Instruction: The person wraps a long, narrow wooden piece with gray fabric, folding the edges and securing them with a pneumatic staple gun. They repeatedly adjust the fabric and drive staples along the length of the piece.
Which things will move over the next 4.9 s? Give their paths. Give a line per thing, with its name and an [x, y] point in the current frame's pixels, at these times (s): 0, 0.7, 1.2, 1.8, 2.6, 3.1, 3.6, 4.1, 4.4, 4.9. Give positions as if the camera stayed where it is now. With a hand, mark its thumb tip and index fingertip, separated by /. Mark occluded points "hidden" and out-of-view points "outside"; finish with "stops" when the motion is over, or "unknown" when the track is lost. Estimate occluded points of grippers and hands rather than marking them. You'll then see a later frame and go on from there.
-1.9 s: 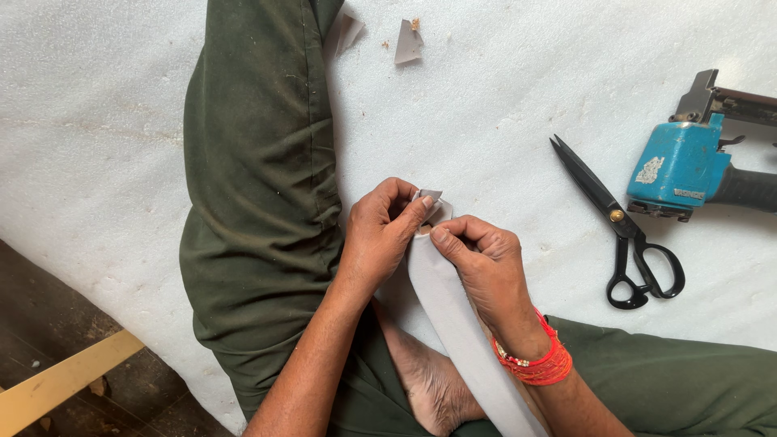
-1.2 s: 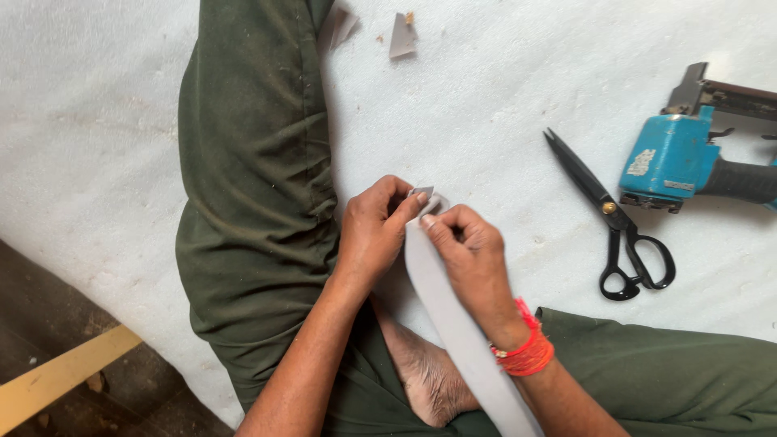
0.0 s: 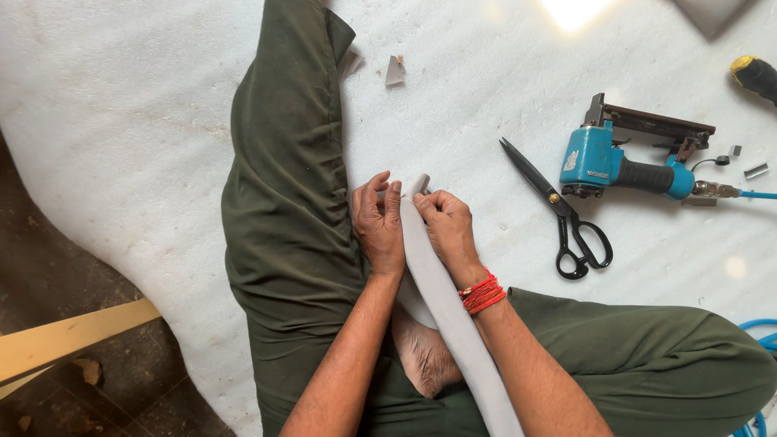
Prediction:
long wooden piece wrapped in gray fabric: [459, 328] [456, 322] [460, 326] [462, 308] [465, 300] [462, 304] [464, 302] [464, 305] [466, 305] [473, 302]
left hand: [399, 184]/[390, 177] [418, 213]/[398, 186] [420, 210]/[401, 183] [418, 208]/[396, 183] [427, 201]/[414, 192] [428, 206]/[415, 197] [425, 204]/[415, 204] [424, 205]/[413, 205] [425, 208]/[409, 195] [421, 207]/[412, 200]
right hand: [419, 195]/[415, 211] [417, 189]/[413, 205] [418, 192]/[414, 207] [420, 192]/[416, 206] [423, 189]/[416, 201] [424, 193]/[419, 207] [430, 189]/[423, 195] [427, 199]/[419, 200] stops

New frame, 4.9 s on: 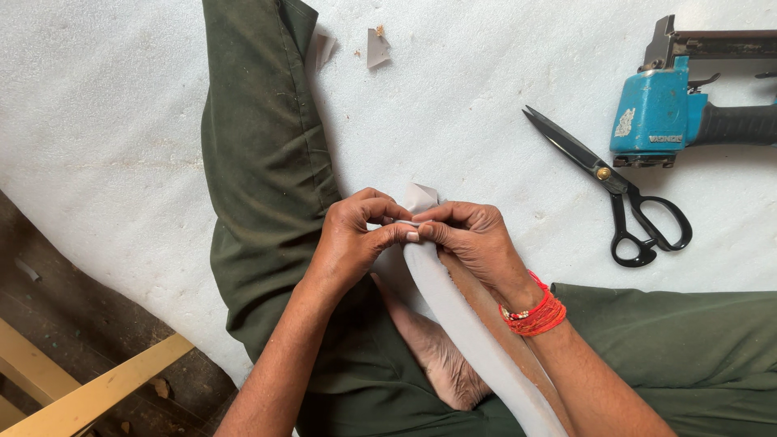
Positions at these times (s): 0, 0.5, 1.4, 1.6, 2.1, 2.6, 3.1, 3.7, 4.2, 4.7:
long wooden piece wrapped in gray fabric: [486, 344] [483, 345] [470, 345] [477, 348] [488, 366] [484, 354] [486, 349] [489, 354] [515, 334] [515, 341]
blue pneumatic staple gun: [687, 107] [687, 107] [687, 107] [687, 107] [687, 107] [687, 107] [687, 107] [687, 107] [687, 107] [754, 70]
left hand: [416, 233]/[408, 221] [418, 238]/[411, 220] [400, 177]/[395, 180] [381, 196]/[384, 197] [399, 217]/[391, 200] [412, 223]/[403, 196] [411, 223]/[409, 226] [430, 223]/[414, 216] [427, 226]/[419, 221] [431, 239]/[423, 234]
right hand: [424, 228]/[415, 220] [421, 216]/[422, 230] [408, 213]/[417, 229] [416, 209]/[421, 230] [426, 210]/[440, 233] [425, 207]/[431, 220] [426, 210]/[435, 226] [433, 206]/[437, 217] [683, 185]/[751, 72] [691, 171]/[690, 119]

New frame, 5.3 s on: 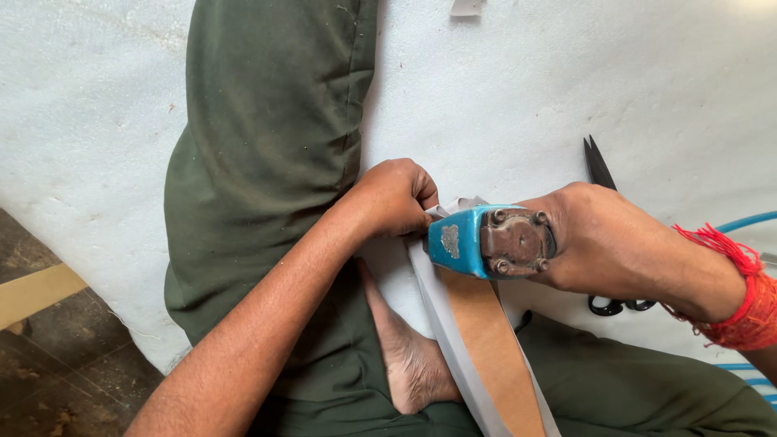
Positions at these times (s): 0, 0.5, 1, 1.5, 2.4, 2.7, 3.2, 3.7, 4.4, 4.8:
long wooden piece wrapped in gray fabric: [488, 358] [495, 361] [500, 364] [503, 368] [502, 361] [497, 354] [489, 342] [500, 249] [498, 257] [494, 257]
blue pneumatic staple gun: [498, 240] [490, 239] [486, 248] [490, 243] [516, 248] [703, 193] [743, 227] stops
left hand: [426, 228]/[423, 223] [432, 226]/[431, 220] [440, 228]/[434, 215] [439, 222]/[437, 210] [438, 224]/[434, 205] [440, 218]/[429, 214] [446, 150]/[441, 143] [423, 289]/[441, 249] [417, 359]/[445, 293] [421, 353]/[451, 299]
right hand: [506, 269]/[518, 252] [509, 255]/[511, 241] [521, 263]/[514, 249] [531, 255]/[531, 250] [563, 270]/[553, 247] [707, 252]/[721, 154] [509, 378]/[504, 322] [531, 223]/[509, 188] [446, 418]/[479, 384] outside

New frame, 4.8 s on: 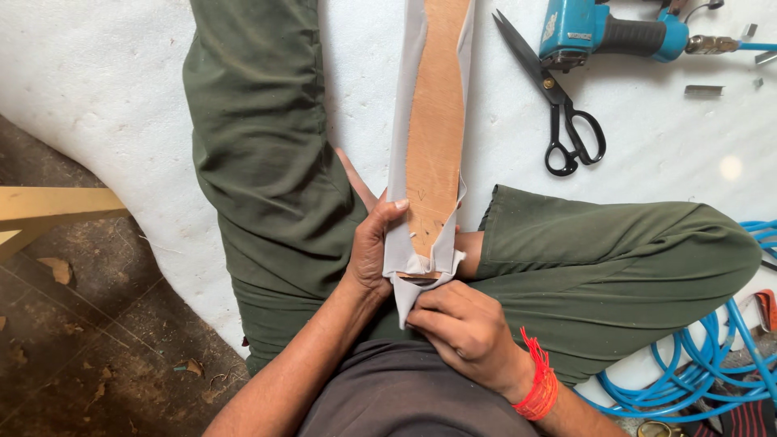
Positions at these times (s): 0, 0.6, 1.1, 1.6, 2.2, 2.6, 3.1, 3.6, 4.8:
long wooden piece wrapped in gray fabric: [435, 91] [447, 122] [510, 271] [406, 67] [416, 74] [435, 22] outside [435, 24] [437, 57]
left hand: [404, 204]/[427, 177] [422, 250]/[447, 248] [322, 89]/[333, 66] [355, 153]/[416, 144] [378, 151]/[412, 128] [387, 145]/[404, 98] [382, 147]/[393, 76] [390, 176]/[402, 99] [289, 177]/[342, 139]
right hand: [420, 329]/[415, 318] [473, 158]/[430, 155] [634, 310]/[603, 245] [438, 35]/outside [408, 231]/[393, 214] [417, 200]/[403, 169] [412, 210]/[395, 157] [420, 207]/[410, 166] [399, 189]/[386, 169]

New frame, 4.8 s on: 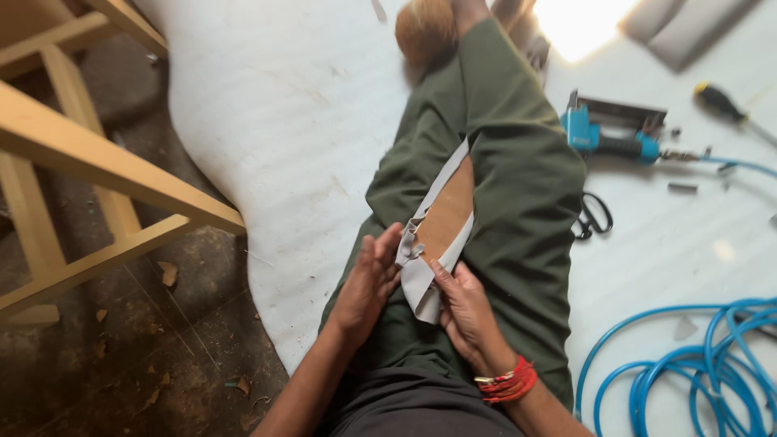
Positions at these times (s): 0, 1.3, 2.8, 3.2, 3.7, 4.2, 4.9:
long wooden piece wrapped in gray fabric: [461, 182] [452, 209] [439, 210] stops
left hand: [366, 244]/[398, 231] [393, 307]/[398, 289] [405, 325]/[389, 318] [411, 344]/[398, 312] [386, 329]/[377, 327] [386, 316]/[383, 307] [392, 306]/[392, 287]
right hand: [437, 265]/[426, 255] [425, 311]/[420, 305] [410, 296]/[416, 317] [408, 296]/[415, 315] [406, 295]/[415, 317] [407, 299]/[415, 319] [406, 298]/[407, 318]

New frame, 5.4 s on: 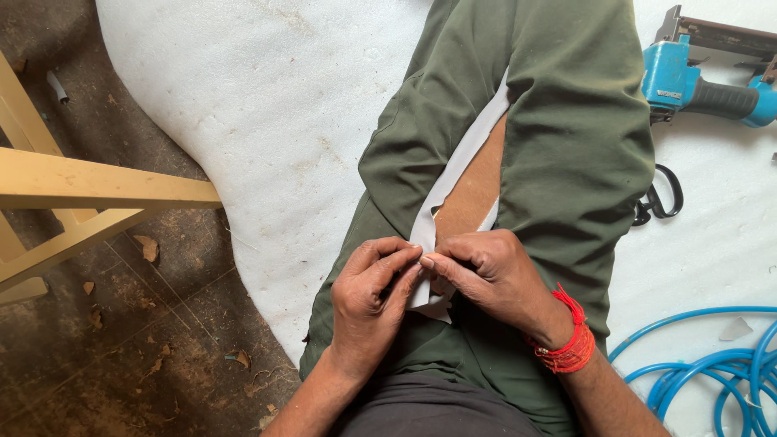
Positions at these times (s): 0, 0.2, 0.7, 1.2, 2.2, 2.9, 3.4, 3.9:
left hand: [418, 268]/[416, 247] [417, 267]/[416, 249] [416, 266]/[415, 252] [417, 268]/[415, 258] [431, 298]/[410, 273] [415, 290]/[415, 277] [415, 266]/[397, 265] [424, 262]/[416, 253]
right hand: [430, 258]/[438, 271] [431, 258]/[433, 264] [430, 263]/[430, 257] [436, 244]/[437, 288] stops

